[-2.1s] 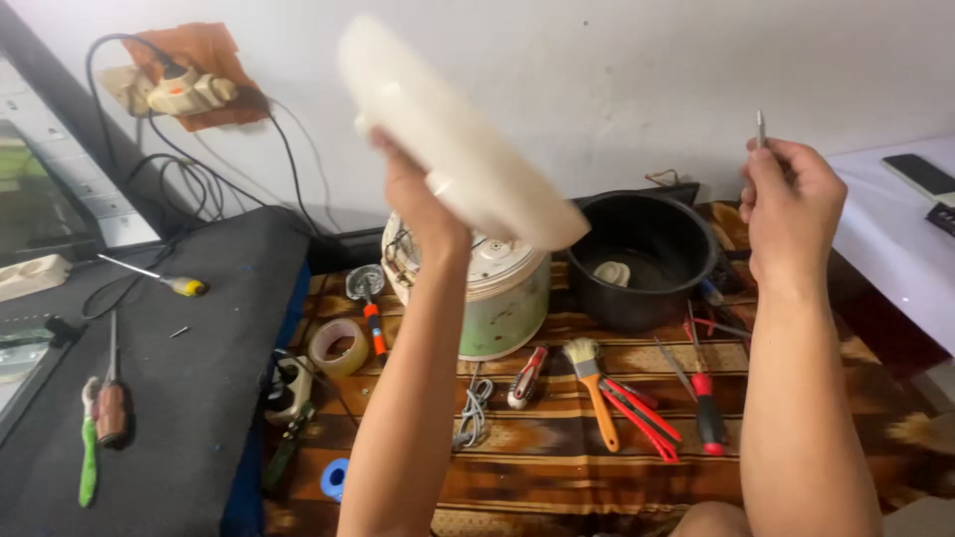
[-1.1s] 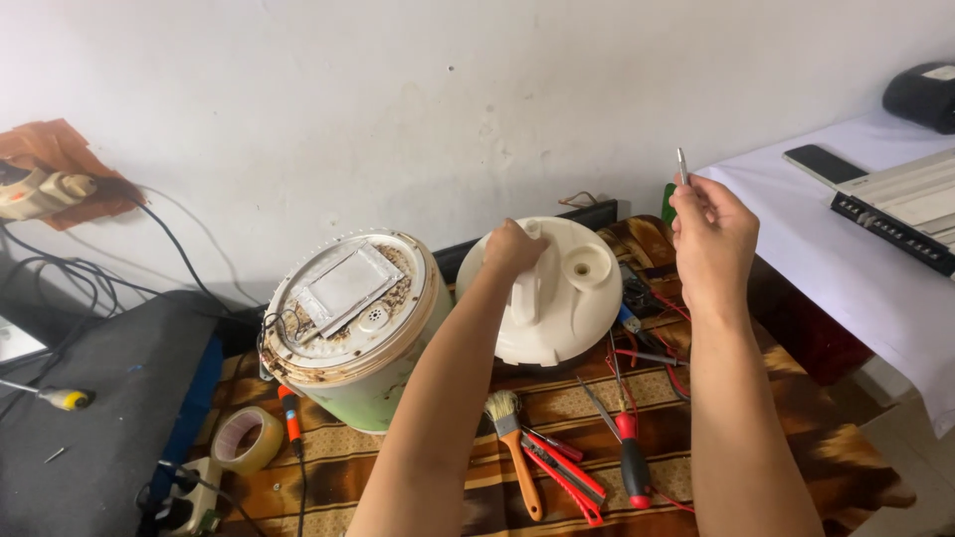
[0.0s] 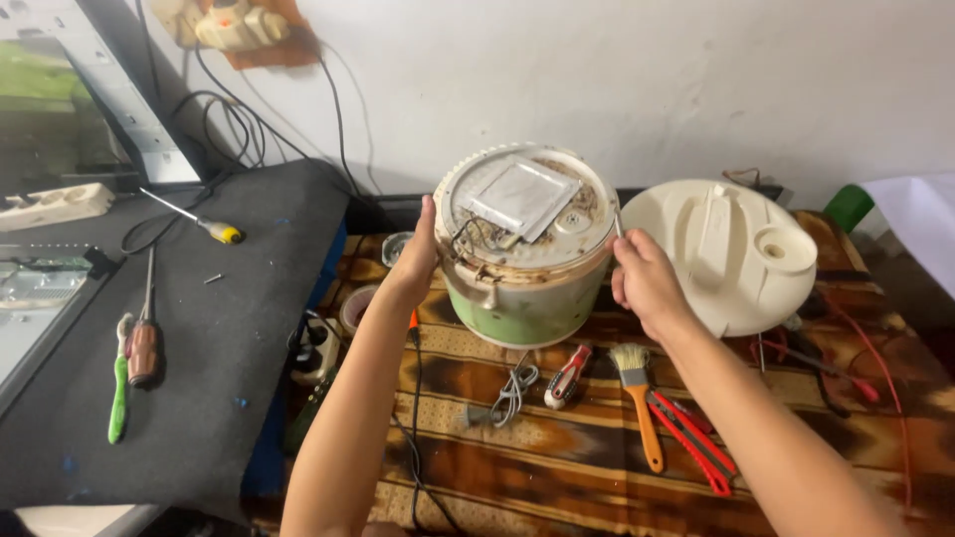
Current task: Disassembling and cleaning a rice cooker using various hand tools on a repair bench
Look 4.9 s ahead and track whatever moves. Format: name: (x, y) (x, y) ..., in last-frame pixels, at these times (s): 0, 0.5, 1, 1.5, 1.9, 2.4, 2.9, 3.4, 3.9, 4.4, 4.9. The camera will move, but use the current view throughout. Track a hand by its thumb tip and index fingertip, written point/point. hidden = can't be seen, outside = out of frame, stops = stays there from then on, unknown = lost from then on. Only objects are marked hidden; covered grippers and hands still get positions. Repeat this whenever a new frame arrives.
red utility knife: (691, 440) (691, 440) (691, 440) (691, 443) (713, 403) (597, 229) (604, 202) (606, 212) (651, 218) (655, 201) (612, 317)
bundled grey power cord: (507, 397) (507, 397) (536, 444) (542, 414) stops
screwdriver with red and black dotted grip: (567, 376) (567, 376) (583, 389) stops
left hand: (442, 169)/(457, 210) (461, 329)/(451, 331) (570, 401)/(570, 379) (509, 371)/(509, 364) (497, 374)/(495, 368) (524, 395)/(494, 356) (597, 345)/(585, 319) (598, 345)/(585, 327) (579, 347)/(587, 334) (509, 322)/(443, 248) (515, 309)/(451, 239)
right hand: (621, 240)/(609, 247) (618, 271)/(614, 269) (662, 389)/(666, 381) (673, 437)/(669, 402) (701, 378)/(679, 329) (587, 209)/(592, 218) (594, 197)/(585, 196) (595, 206)/(585, 203) (651, 194)/(663, 173) (659, 195)/(650, 164) (594, 298)/(588, 244)

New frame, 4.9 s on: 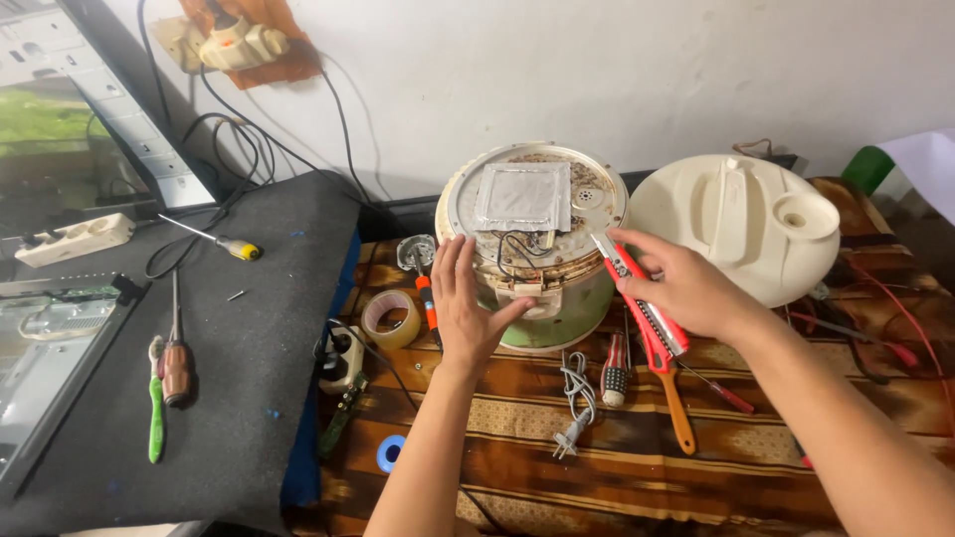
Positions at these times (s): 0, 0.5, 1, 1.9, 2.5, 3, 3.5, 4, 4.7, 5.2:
red utility knife: (642, 303) (614, 328) (633, 278) (653, 163) (676, 180) (670, 213) (686, 210) (679, 228) (659, 234) (657, 242)
left hand: (539, 304)/(470, 239) (544, 309)/(480, 241) (565, 303)/(499, 249) stops
right hand: (619, 285)/(608, 232) (593, 309)/(580, 259) (627, 251)/(627, 204) (614, 191)/(625, 185) (616, 206)/(624, 224) (607, 230)/(620, 228) (623, 224)/(626, 220) (621, 256)/(620, 240) (607, 270)/(602, 252) (603, 269)/(601, 256)

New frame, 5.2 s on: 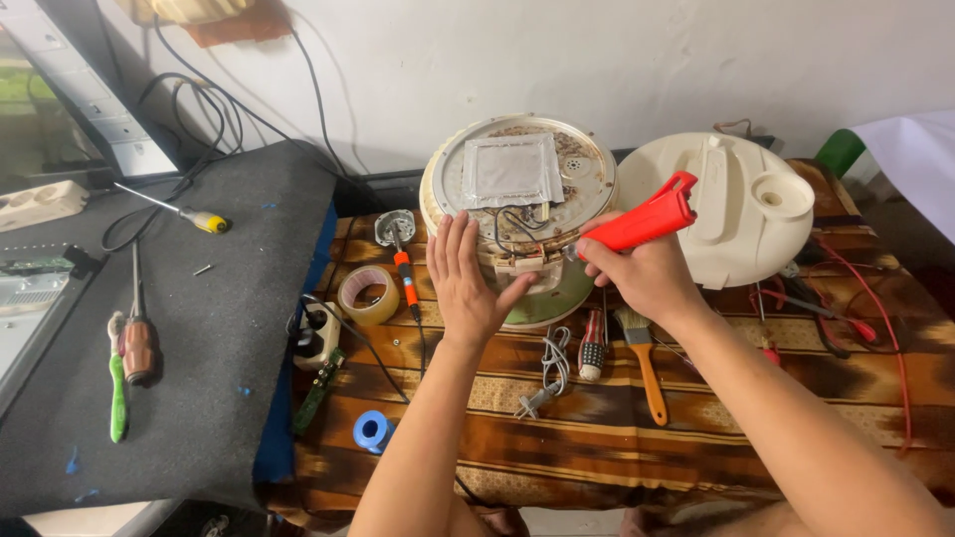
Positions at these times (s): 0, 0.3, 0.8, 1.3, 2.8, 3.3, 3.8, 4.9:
red utility knife: (637, 219) (664, 216) (726, 195) (759, 193) (791, 186) (754, 177) (759, 184) (788, 198)
right hand: (583, 247)/(580, 233) (586, 246)/(582, 232) (610, 230)/(613, 222) (634, 207)/(631, 214) (644, 204)/(645, 209) (634, 209)/(631, 216) (627, 217)/(626, 218) (628, 221)/(631, 211)

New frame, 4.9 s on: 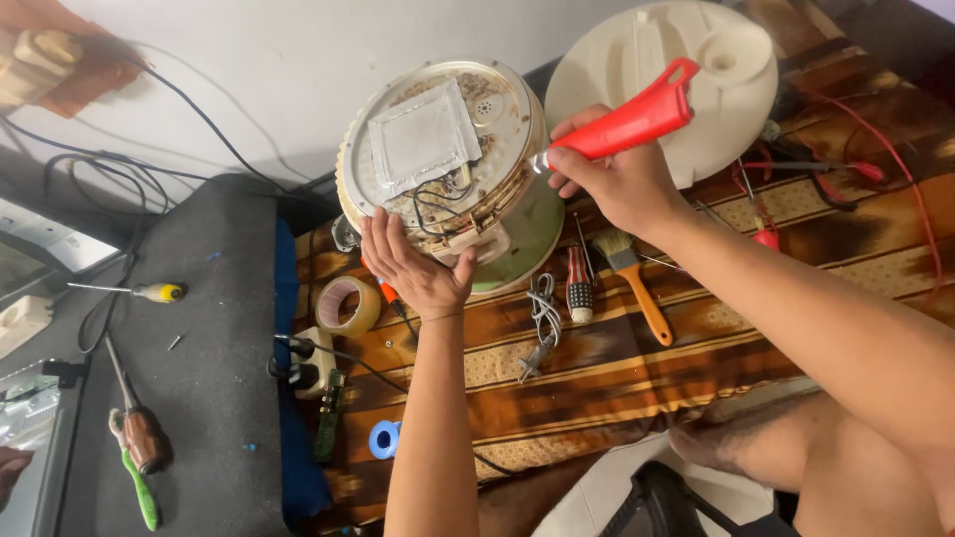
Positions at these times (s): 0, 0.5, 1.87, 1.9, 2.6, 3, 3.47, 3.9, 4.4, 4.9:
red utility knife: (622, 121) (622, 104) (685, 398) (685, 396) (670, 336) stops
orange-handled paintbrush: (636, 285) (636, 285) (636, 285) (636, 285) (625, 276) (558, 240) (599, 119) (470, 123) (435, 31) (476, 131)
left hand: (482, 254)/(394, 215) (473, 252)/(395, 216) (555, 375)/(527, 347) (550, 374)/(527, 350) (542, 374)/(522, 354) (536, 372)/(518, 353) (532, 367)/(516, 349) (532, 375)/(519, 357) (551, 357)/(536, 345) (542, 361)/(535, 348)
right hand: (549, 153)/(552, 138) (554, 130)/(558, 121) (691, 331)/(665, 284) (691, 330)/(665, 283) (630, 308)/(625, 283) (603, 243)/(570, 216) (655, 131)/(635, 129) (523, 147)/(502, 101) (439, 13)/(444, 43) (409, 5)/(427, 21)

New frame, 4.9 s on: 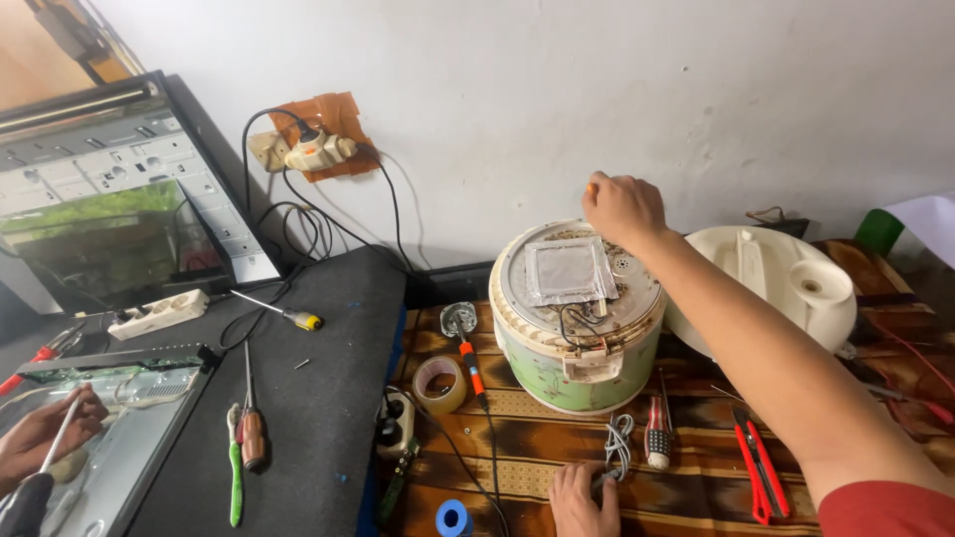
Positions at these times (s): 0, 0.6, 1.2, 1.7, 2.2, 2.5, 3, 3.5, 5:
red utility knife: (760, 468) (760, 468) (754, 442) (715, 495) (670, 519) (679, 524) (698, 494) (670, 400) (643, 412)
orange-handled paintbrush: (647, 279) (698, 403) (673, 418) stops
left hand: (612, 480)/(605, 466) (611, 472)/(605, 458) (614, 475)/(605, 459) (640, 468)/(631, 442) (620, 479)/(618, 484) (589, 469)/(587, 473) (590, 426)/(586, 406) (593, 327)/(564, 296) (570, 337)/(558, 302)
right hand: (594, 190)/(598, 200) (728, 440)/(717, 417) (745, 496)/(748, 441) (752, 525)/(725, 484) outside/(671, 497) outside/(670, 511) (688, 504)/(666, 465) (656, 390)/(634, 340) (623, 389)/(606, 345)

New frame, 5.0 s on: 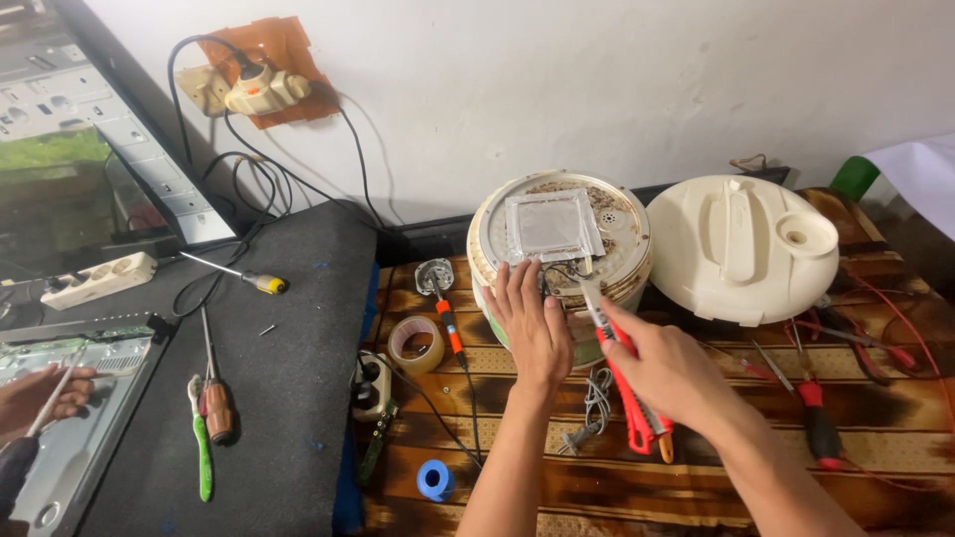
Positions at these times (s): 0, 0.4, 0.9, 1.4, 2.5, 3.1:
red utility knife: (627, 379) (612, 377) (611, 364) (613, 376) (677, 345) (672, 344)
right hand: (606, 354)/(588, 308) (599, 350)/(582, 303) (598, 341)/(579, 305) (600, 353)/(583, 307) (642, 316)/(626, 286) (644, 309)/(636, 273)

